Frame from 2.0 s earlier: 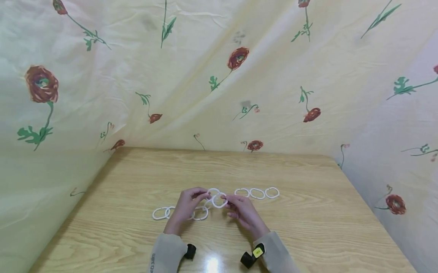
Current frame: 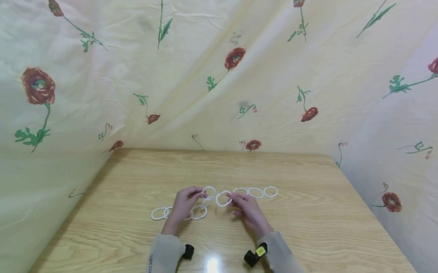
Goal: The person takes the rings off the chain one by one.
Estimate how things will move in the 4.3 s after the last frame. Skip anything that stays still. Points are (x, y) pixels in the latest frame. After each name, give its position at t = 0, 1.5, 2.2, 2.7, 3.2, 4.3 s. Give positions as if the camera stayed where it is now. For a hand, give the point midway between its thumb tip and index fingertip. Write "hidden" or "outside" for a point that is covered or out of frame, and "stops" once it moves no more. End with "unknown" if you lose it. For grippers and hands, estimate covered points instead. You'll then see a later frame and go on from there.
right hand: (235, 196) (236, 192) (236, 194) (237, 195) (239, 194) (221, 192)

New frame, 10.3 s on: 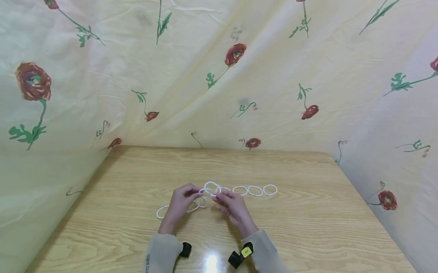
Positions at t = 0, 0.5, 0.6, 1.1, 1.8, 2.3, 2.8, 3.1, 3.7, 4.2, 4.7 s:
white plastic ring: (213, 189) (213, 188) (214, 187) (221, 184) (236, 181) (245, 181) (261, 179) (271, 179) (286, 184) (284, 187) (284, 188)
right hand: (223, 194) (224, 193) (224, 193) (232, 190) (248, 186) (258, 184) (274, 181) (285, 181) (300, 184) (298, 186) (295, 188)

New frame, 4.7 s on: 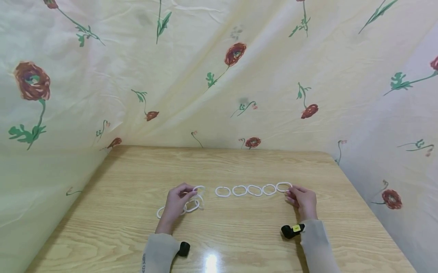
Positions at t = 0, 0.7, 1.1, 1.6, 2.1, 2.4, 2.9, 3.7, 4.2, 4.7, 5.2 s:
white plastic ring: (198, 190) (201, 187) (201, 184) (203, 183) (209, 191) (213, 194) (213, 194) (212, 195) (215, 193) stops
chain of white plastic rings: (189, 206) (190, 205) (193, 203) (194, 203) (198, 205) (201, 206) (201, 208) (199, 212) stops
left hand: (204, 192) (206, 189) (206, 186) (208, 185) (214, 192) (220, 195) (221, 196) (217, 205) (214, 202) (211, 200) (209, 197)
right hand: (295, 187) (297, 189) (296, 185) (259, 180) (228, 192) (224, 197) (223, 198) (224, 195) (228, 192) (231, 191) (232, 195)

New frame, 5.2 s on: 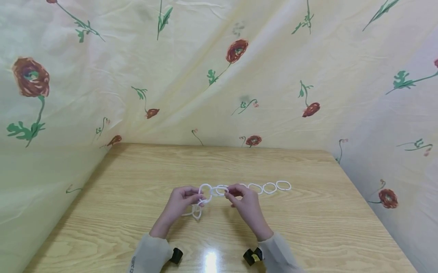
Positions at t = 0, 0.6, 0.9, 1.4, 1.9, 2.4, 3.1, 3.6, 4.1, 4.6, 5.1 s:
white plastic ring: (218, 191) (215, 192) (214, 192) (214, 192) (219, 188) (220, 187) (213, 192) (209, 190) stops
right hand: (232, 194) (228, 196) (227, 197) (227, 197) (232, 192) (233, 192) (224, 195) (220, 193) (221, 192) stops

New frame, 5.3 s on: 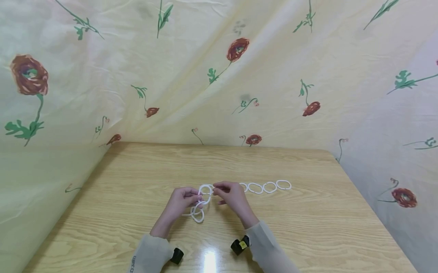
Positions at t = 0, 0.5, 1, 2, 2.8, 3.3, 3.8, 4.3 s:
white plastic ring: (205, 193) (207, 196) (208, 195) (212, 192) (215, 189) stops
left hand: (208, 196) (210, 199) (213, 201) (211, 205) (208, 198) stops

